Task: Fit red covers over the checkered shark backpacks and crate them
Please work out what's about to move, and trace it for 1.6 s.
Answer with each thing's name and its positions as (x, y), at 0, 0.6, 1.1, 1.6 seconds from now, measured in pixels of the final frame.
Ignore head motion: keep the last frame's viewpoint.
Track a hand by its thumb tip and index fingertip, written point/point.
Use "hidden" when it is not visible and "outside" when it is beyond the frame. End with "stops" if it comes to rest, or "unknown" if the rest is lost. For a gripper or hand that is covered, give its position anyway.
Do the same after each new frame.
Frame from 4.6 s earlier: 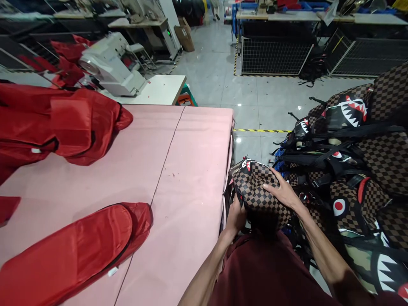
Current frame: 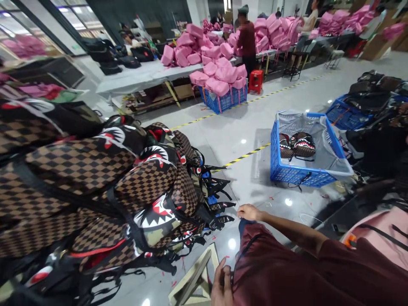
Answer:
left hand: (224, 265)/(226, 258) (249, 193)/(248, 192) (243, 172)/(244, 169) (218, 150)/(220, 148)
right hand: (239, 215)/(239, 219) (264, 183)/(264, 188) (260, 175)/(259, 179) (242, 150)/(242, 154)

